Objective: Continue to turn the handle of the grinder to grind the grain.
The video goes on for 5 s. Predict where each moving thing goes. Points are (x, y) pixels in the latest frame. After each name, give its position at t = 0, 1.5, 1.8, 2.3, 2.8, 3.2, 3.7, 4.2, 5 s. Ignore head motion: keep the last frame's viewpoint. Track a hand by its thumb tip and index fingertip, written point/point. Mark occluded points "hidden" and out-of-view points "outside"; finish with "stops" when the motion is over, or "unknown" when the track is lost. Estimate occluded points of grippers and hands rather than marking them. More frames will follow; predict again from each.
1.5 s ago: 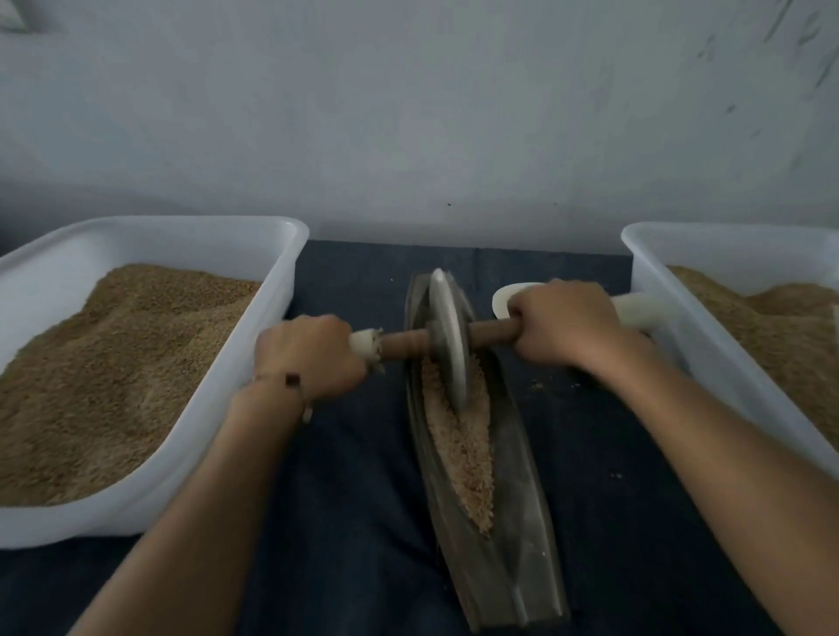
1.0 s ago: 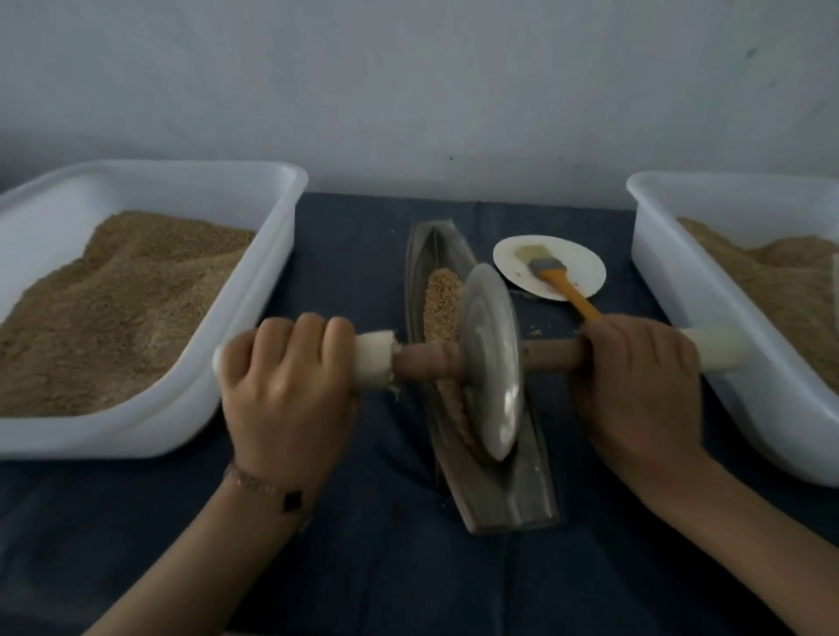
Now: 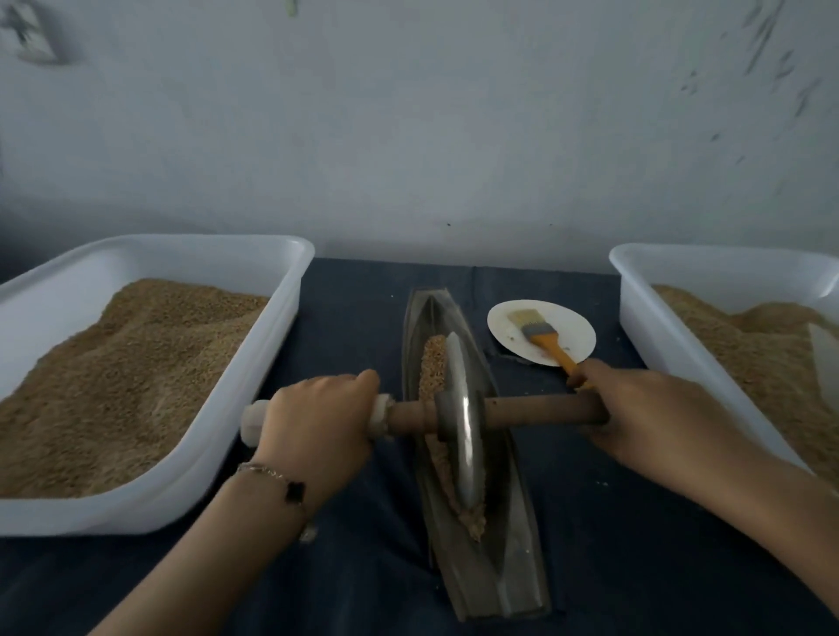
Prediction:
metal grinding wheel with wooden axle handle: (461, 417) (454, 363) (464, 417) (467, 353) (452, 380) (445, 376) (446, 375) (452, 373) (454, 377)
left hand: (372, 410)/(368, 402) (383, 374)/(372, 362) (363, 449)/(359, 430) (413, 359)/(372, 362) (388, 383)/(377, 380) (384, 379)/(371, 387) (386, 376)/(375, 385) (393, 371)/(378, 379) (360, 382)/(363, 372)
right hand: (575, 422)/(561, 389) (553, 355)/(545, 340) (594, 421)/(592, 407) (559, 372)/(540, 356) (554, 374)/(544, 318) (553, 357)/(525, 312) (572, 384)/(582, 359) (572, 359)/(567, 344) (549, 381)/(540, 353)

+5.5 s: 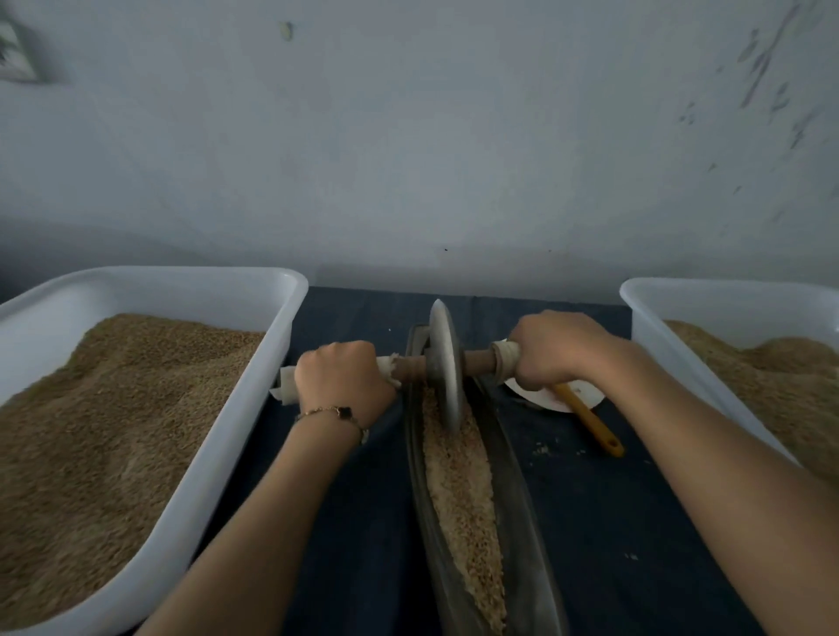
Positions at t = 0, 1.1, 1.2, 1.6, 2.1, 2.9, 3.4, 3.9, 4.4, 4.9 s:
metal grinding wheel with wooden axle handle: (444, 365) (463, 430) (498, 467) (455, 388) (487, 454) (469, 472) (457, 378) (492, 496) (447, 387) (474, 440)
left hand: (387, 364)/(371, 374) (380, 439)/(366, 446) (387, 449)/(378, 463) (398, 382)/(372, 397) (386, 442)/(377, 457) (365, 469)/(357, 490) (388, 396)/(370, 397) (379, 498)/(370, 504) (384, 419)/(365, 421) (400, 452)/(385, 446)
right hand: (527, 379)/(524, 373) (545, 443)/(551, 417) (561, 478)/(579, 465) (525, 392)/(529, 390) (558, 462)/(569, 449) (564, 456)/(576, 448) (537, 408)/(529, 399) (581, 508)/(594, 493) (528, 395)/(524, 389) (550, 463)/(557, 436)

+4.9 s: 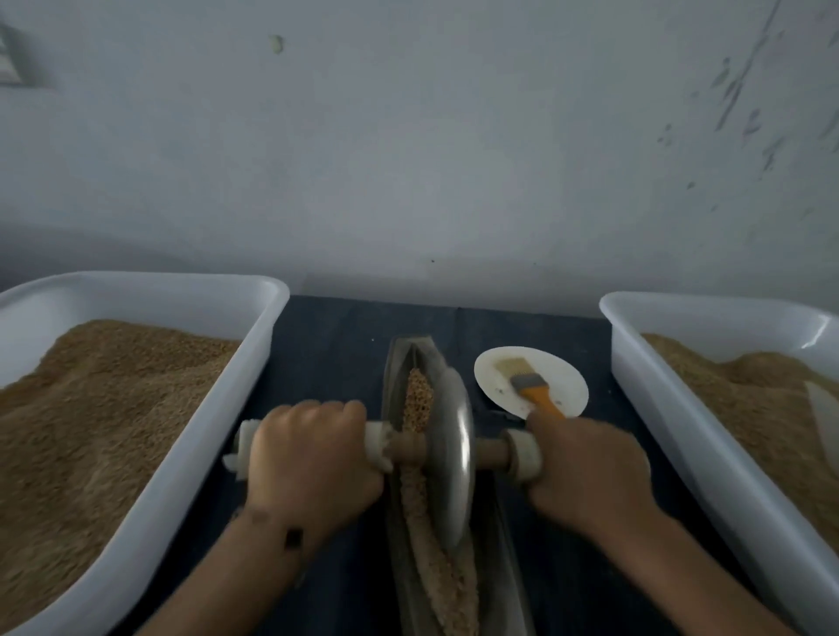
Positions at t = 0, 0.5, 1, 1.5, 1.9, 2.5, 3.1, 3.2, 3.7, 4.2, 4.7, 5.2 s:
metal grinding wheel with wooden axle handle: (450, 452) (419, 410) (435, 403) (463, 473) (444, 401) (454, 493) (423, 421) (446, 472) (435, 387) (453, 469) (428, 391) (440, 461)
left hand: (375, 464)/(358, 458) (357, 425)/(332, 439) (372, 413)/(342, 422) (366, 466)/(348, 480) (385, 411)/(345, 413) (346, 488)/(332, 510) (362, 431)/(336, 443) (352, 473)/(336, 492) (382, 367)/(351, 384) (341, 453)/(335, 468) (347, 429)/(337, 423) (346, 467)/(334, 479)
right hand: (525, 476)/(532, 449) (502, 409)/(507, 399) (507, 408)/(509, 405) (532, 474)/(548, 467) (508, 410)/(511, 409) (536, 459)/(554, 466) (506, 408)/(512, 402) (530, 433)/(539, 434) (501, 412)/(492, 412) (536, 455)/(543, 447) (517, 424)/(511, 415) (515, 430)/(525, 432)

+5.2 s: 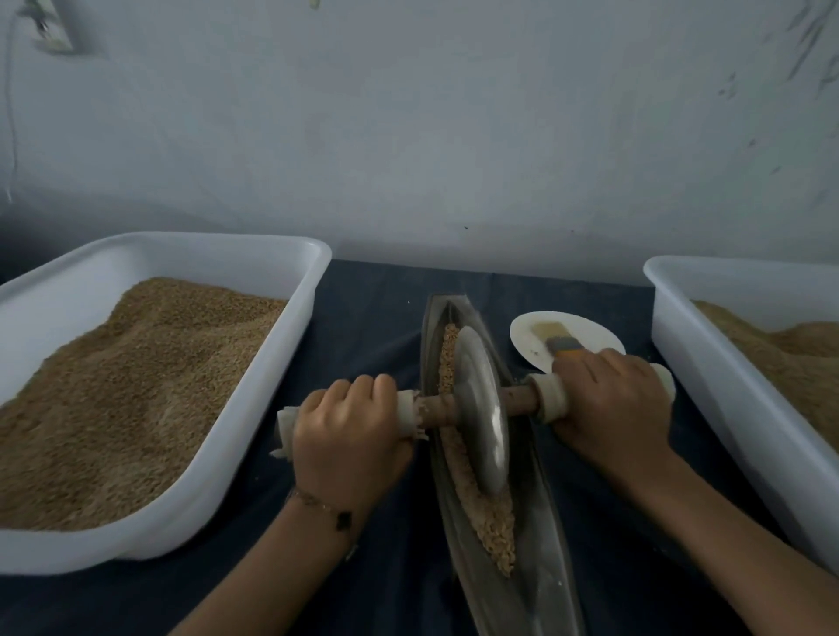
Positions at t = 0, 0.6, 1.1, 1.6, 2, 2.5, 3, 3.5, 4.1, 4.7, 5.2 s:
metal grinding wheel with wooden axle handle: (481, 409) (484, 386) (471, 366) (491, 421) (472, 376) (487, 398) (472, 344) (485, 417) (496, 448) (475, 397) (456, 354)
left hand: (393, 410)/(383, 420) (415, 388)/(404, 374) (411, 363)/(399, 357) (392, 449)/(390, 429) (417, 374)/(404, 366) (385, 412)/(374, 402) (403, 339)/(383, 343) (382, 447)/(367, 429) (370, 489)/(362, 463) (387, 399)/(371, 396) (387, 359)/(373, 360)
right hand: (555, 385)/(565, 386) (556, 405)/(560, 390) (539, 369)/(543, 355) (575, 444)/(573, 404) (539, 394)/(539, 372) (568, 419)/(577, 394) (536, 351)/(533, 346) (585, 435)/(583, 409) (605, 445)/(598, 430) (576, 408)/(564, 385) (542, 353)/(543, 339)

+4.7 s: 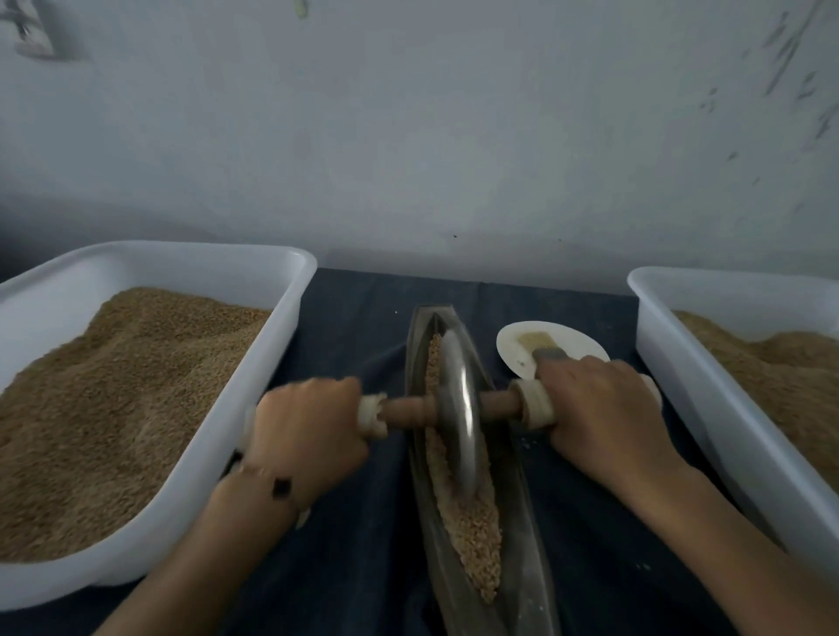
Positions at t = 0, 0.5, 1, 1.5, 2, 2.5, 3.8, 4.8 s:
metal grinding wheel with wooden axle handle: (459, 410) (441, 366) (465, 410) (478, 422) (449, 364) (481, 473) (455, 380) (458, 394)
left hand: (370, 413)/(353, 411) (372, 372)/(357, 372) (377, 422)/(362, 413) (366, 441)/(359, 423) (376, 365)/(363, 369) (352, 513)/(345, 487) (377, 374)/(363, 370) (380, 385)/(363, 379)
right hand: (560, 421)/(548, 398) (527, 365)/(527, 351) (560, 427)/(557, 405) (556, 443)/(563, 425) (529, 358)/(530, 348) (604, 486)/(596, 465) (543, 385)/(540, 374) (557, 407)/(553, 384)

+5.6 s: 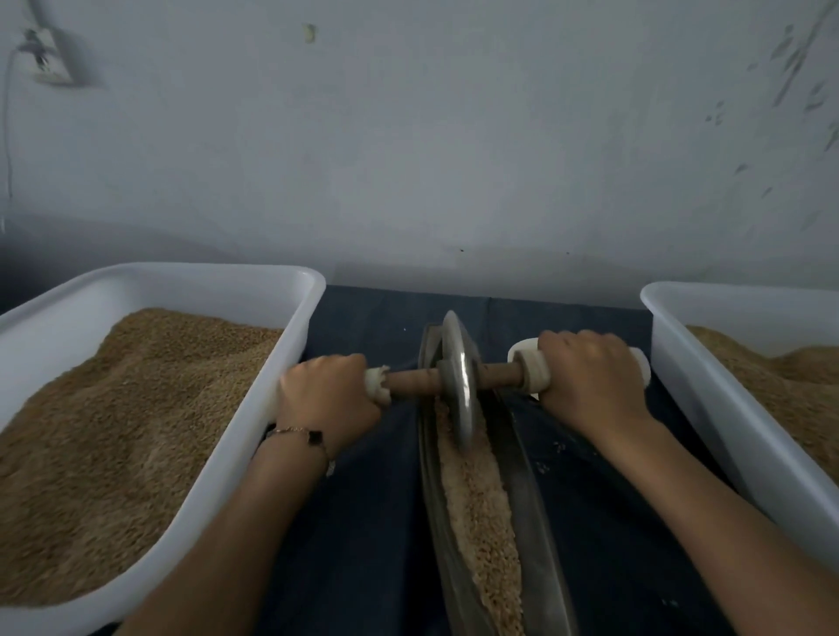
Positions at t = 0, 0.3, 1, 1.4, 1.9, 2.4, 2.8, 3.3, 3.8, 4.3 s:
metal grinding wheel with wooden axle handle: (459, 379) (465, 451) (472, 410) (456, 405) (502, 481) (461, 400) (501, 460) (472, 409) (501, 496) (471, 397)
left hand: (379, 380)/(364, 382) (355, 484)/(340, 477) (380, 402)/(357, 410) (375, 406)/(354, 421) (366, 520)/(354, 504) (382, 402)/(355, 419) (418, 459)/(410, 439) (408, 421)/(388, 428) (405, 497)/(392, 501) (413, 404)/(392, 410)
right hand: (550, 386)/(551, 374) (599, 454)/(588, 426) (560, 414)/(550, 390) (551, 398)/(560, 384) (606, 495)/(616, 485) (546, 392)/(554, 381) (568, 490)/(572, 466) (527, 419)/(528, 421) (562, 488)/(567, 467) (521, 397)/(532, 402)

